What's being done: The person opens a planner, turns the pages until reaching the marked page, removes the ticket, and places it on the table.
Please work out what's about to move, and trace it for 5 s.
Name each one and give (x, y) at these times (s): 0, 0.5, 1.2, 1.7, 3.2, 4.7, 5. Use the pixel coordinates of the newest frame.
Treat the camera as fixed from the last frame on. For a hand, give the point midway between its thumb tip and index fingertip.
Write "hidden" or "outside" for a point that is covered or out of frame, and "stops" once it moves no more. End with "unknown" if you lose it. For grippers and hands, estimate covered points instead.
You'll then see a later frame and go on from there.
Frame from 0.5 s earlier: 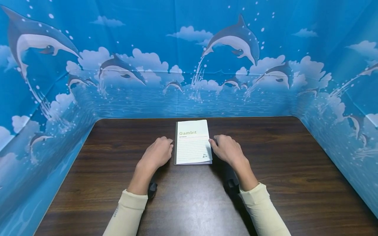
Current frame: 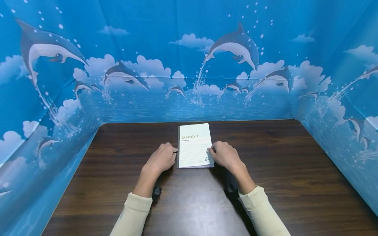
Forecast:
white lined Gambit notebook: (196, 146) (194, 146) (187, 150) (178, 146) stops
left hand: (172, 152) (170, 155) (153, 153) (136, 159) (136, 165) stops
right hand: (206, 154) (202, 143) (163, 135) (144, 148) (200, 137) (198, 128) (187, 123)

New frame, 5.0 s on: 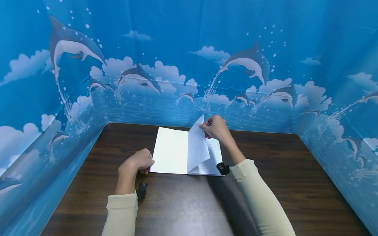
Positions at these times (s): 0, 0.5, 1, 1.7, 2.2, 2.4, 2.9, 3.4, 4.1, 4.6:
right hand: (197, 129) (176, 127) (158, 135) (155, 147) (187, 143) (200, 142) (212, 142) (212, 144) (215, 139) (207, 129)

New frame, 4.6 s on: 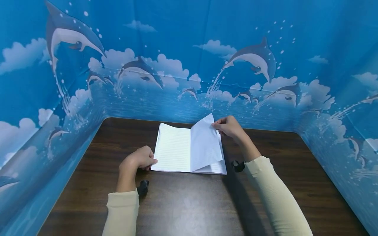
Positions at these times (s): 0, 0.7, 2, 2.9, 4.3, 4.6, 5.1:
right hand: (209, 126) (187, 120) (158, 139) (198, 137) (214, 140) (215, 138) (214, 130)

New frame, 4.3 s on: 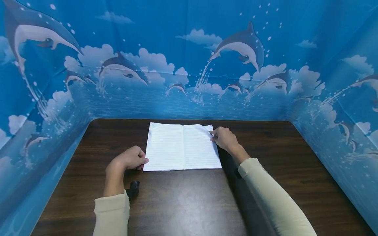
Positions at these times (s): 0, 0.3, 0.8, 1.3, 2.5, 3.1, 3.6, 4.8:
right hand: (206, 135) (208, 134) (205, 126) (188, 118) (149, 129) (147, 138) (147, 143) (207, 133)

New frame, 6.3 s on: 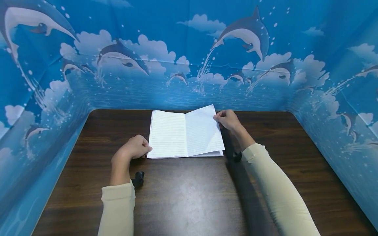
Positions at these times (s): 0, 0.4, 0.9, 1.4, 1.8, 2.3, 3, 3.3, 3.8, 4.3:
right hand: (211, 118) (209, 114) (202, 108) (187, 104) (170, 106) (155, 115) (150, 129) (154, 131) (181, 123) (205, 125)

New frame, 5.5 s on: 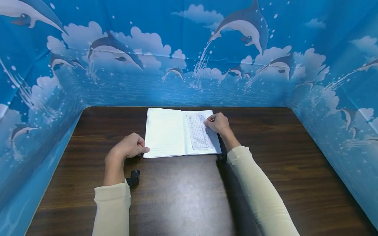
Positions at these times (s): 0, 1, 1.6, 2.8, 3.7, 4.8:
printed paper ticket: (200, 132) (208, 126) (229, 129) (233, 133) (234, 129) (234, 129)
right hand: (202, 123) (213, 117) (233, 121) (227, 131) (213, 139) (213, 139)

